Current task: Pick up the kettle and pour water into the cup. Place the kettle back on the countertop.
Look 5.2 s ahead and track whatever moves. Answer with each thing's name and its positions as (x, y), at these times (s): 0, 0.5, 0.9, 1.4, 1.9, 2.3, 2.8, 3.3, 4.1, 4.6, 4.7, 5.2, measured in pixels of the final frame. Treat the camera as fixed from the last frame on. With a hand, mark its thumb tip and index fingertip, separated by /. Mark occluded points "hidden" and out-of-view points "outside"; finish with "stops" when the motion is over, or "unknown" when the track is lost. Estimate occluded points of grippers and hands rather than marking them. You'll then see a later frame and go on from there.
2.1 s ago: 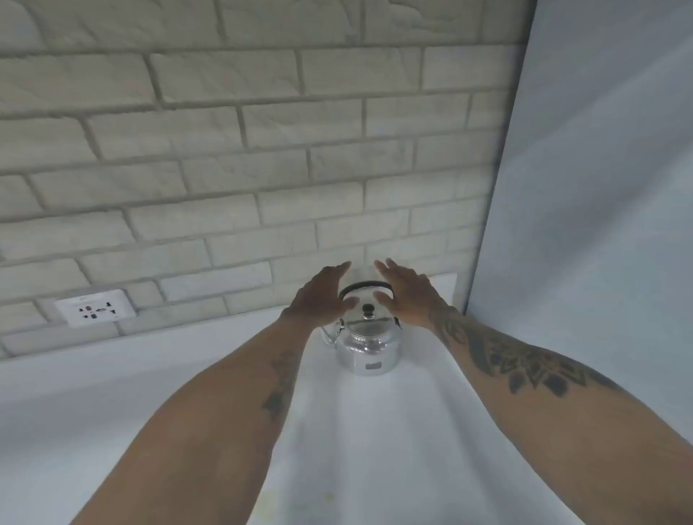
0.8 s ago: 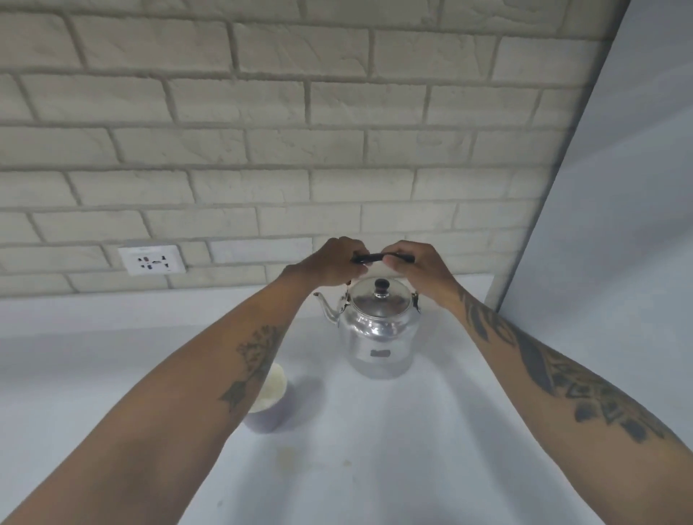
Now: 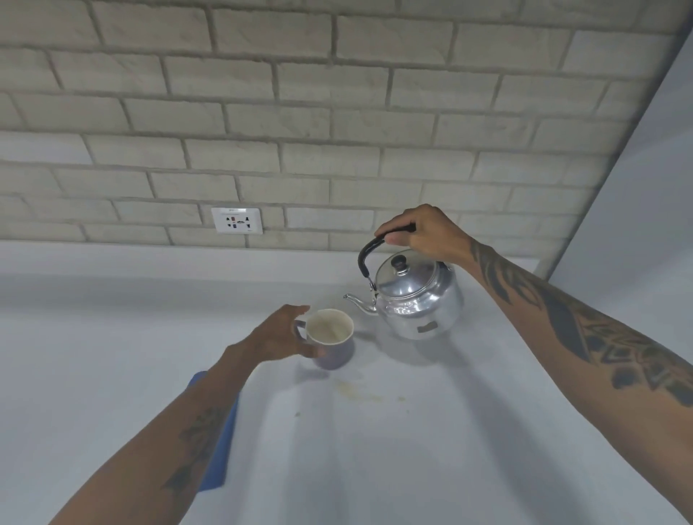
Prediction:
silver kettle with black handle: (415, 298) (412, 294) (417, 288) (419, 283) (421, 277) (422, 271) (424, 264) (425, 260) (423, 311) (427, 290) (434, 288) (469, 296)
left hand: (320, 355)/(315, 310) (329, 349)/(321, 325) (329, 349)/(322, 324) (330, 350)/(322, 324) (328, 349)/(322, 325) (329, 349)/(321, 324) (329, 350)/(319, 323) (328, 350)/(319, 321) (323, 326)/(314, 288) (417, 238)/(417, 211) (432, 229)/(431, 220) (464, 238)/(463, 234)
right hand: (387, 238)/(377, 232) (367, 248)/(359, 247) (369, 245)/(359, 244) (366, 244)/(358, 243) (364, 241)/(357, 240) (364, 238)/(356, 237) (363, 231)/(355, 232) (363, 228)/(356, 229) (413, 245)/(404, 238) (442, 218)/(436, 215) (449, 216)/(445, 216) (480, 235)/(483, 235)

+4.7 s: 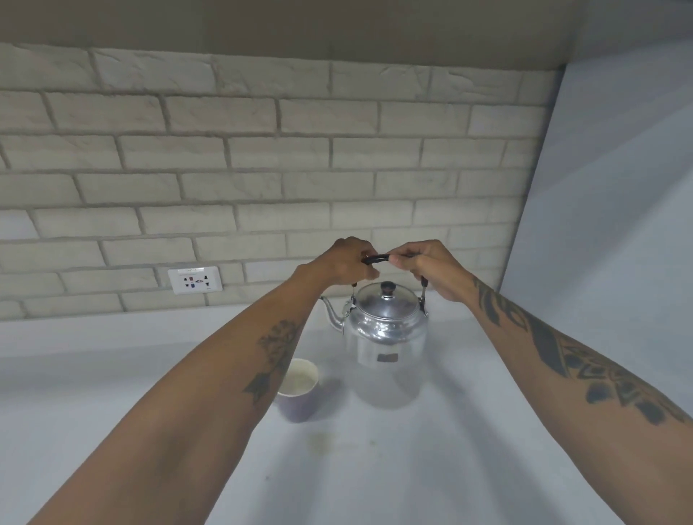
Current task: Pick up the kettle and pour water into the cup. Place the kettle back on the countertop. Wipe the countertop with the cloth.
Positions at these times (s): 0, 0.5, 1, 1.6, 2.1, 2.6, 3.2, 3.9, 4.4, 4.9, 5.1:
silver kettle with black handle: (387, 327) (420, 331) (419, 333) (412, 338) stops
folded blue cloth: (152, 472) (152, 472) (152, 472) (152, 472) (152, 472) (152, 472) (152, 472) (160, 519) (204, 487) (395, 472) (400, 475)
left hand: (378, 273)/(376, 265) (408, 279)/(407, 275) (412, 291)/(411, 289) (408, 297)/(407, 297) (382, 279)/(379, 265) (324, 250)/(305, 209) (131, 429)/(93, 400) outside (215, 511)/(193, 495) (391, 513)/(385, 495) (356, 481)/(350, 470)
right hand: (390, 261)/(388, 261) (421, 275)/(424, 274) (426, 291)/(428, 289) (420, 297)/(421, 296) (414, 288)/(409, 277) (347, 240)/(357, 201) (159, 388)/(163, 344) (176, 466)/(183, 456) (221, 440)/(217, 432) (400, 423)/(386, 415) (402, 419)/(401, 390)

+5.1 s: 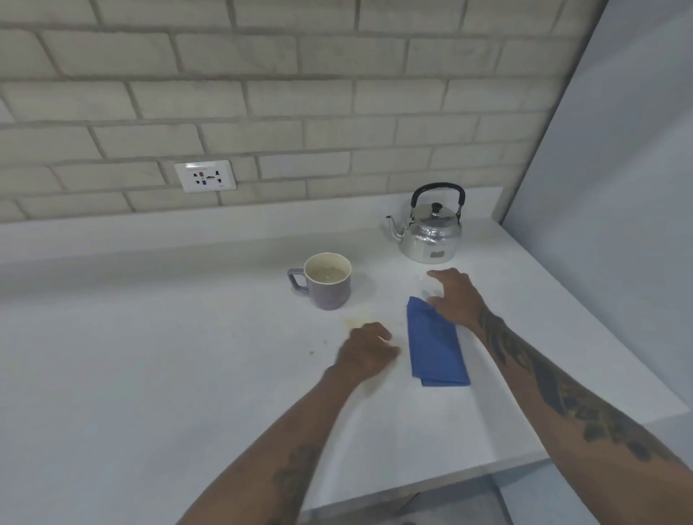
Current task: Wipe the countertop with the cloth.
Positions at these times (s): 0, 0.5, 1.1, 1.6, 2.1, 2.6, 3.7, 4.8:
folded blue cloth: (436, 343) (411, 332) (365, 358) (306, 370) (361, 368) (386, 329) (407, 329) (407, 305)
left hand: (397, 349)/(389, 342) (236, 351)/(233, 335) (234, 354)/(232, 332) (233, 354)/(229, 332) (234, 354)/(232, 332) (236, 353)/(232, 330) (353, 330)/(346, 314) (415, 321)/(388, 313)
right hand: (433, 301)/(430, 278) (411, 333)/(419, 323) (358, 345)/(369, 323) (303, 358)/(315, 346) (357, 364)/(347, 335) (378, 321)/(374, 302) (398, 291)/(401, 270) (399, 271)/(408, 264)

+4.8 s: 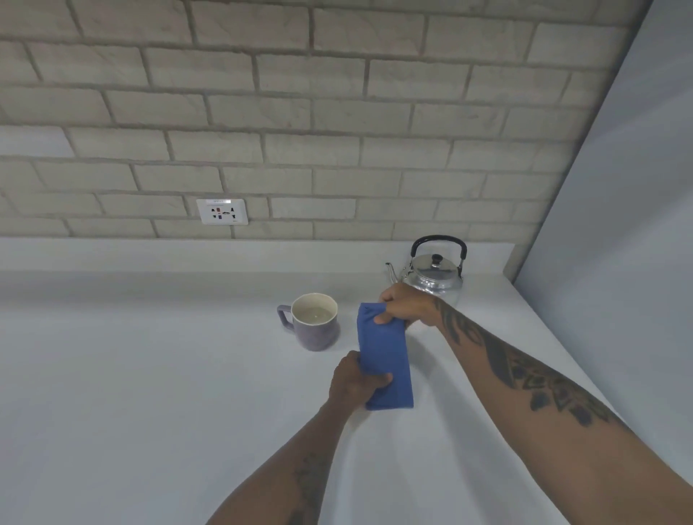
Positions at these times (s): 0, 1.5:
folded blue cloth: (386, 356) (168, 393)
left hand: (392, 374)/(368, 362) (149, 430)/(122, 427)
right hand: (381, 320)/(389, 314) (182, 344)/(171, 345)

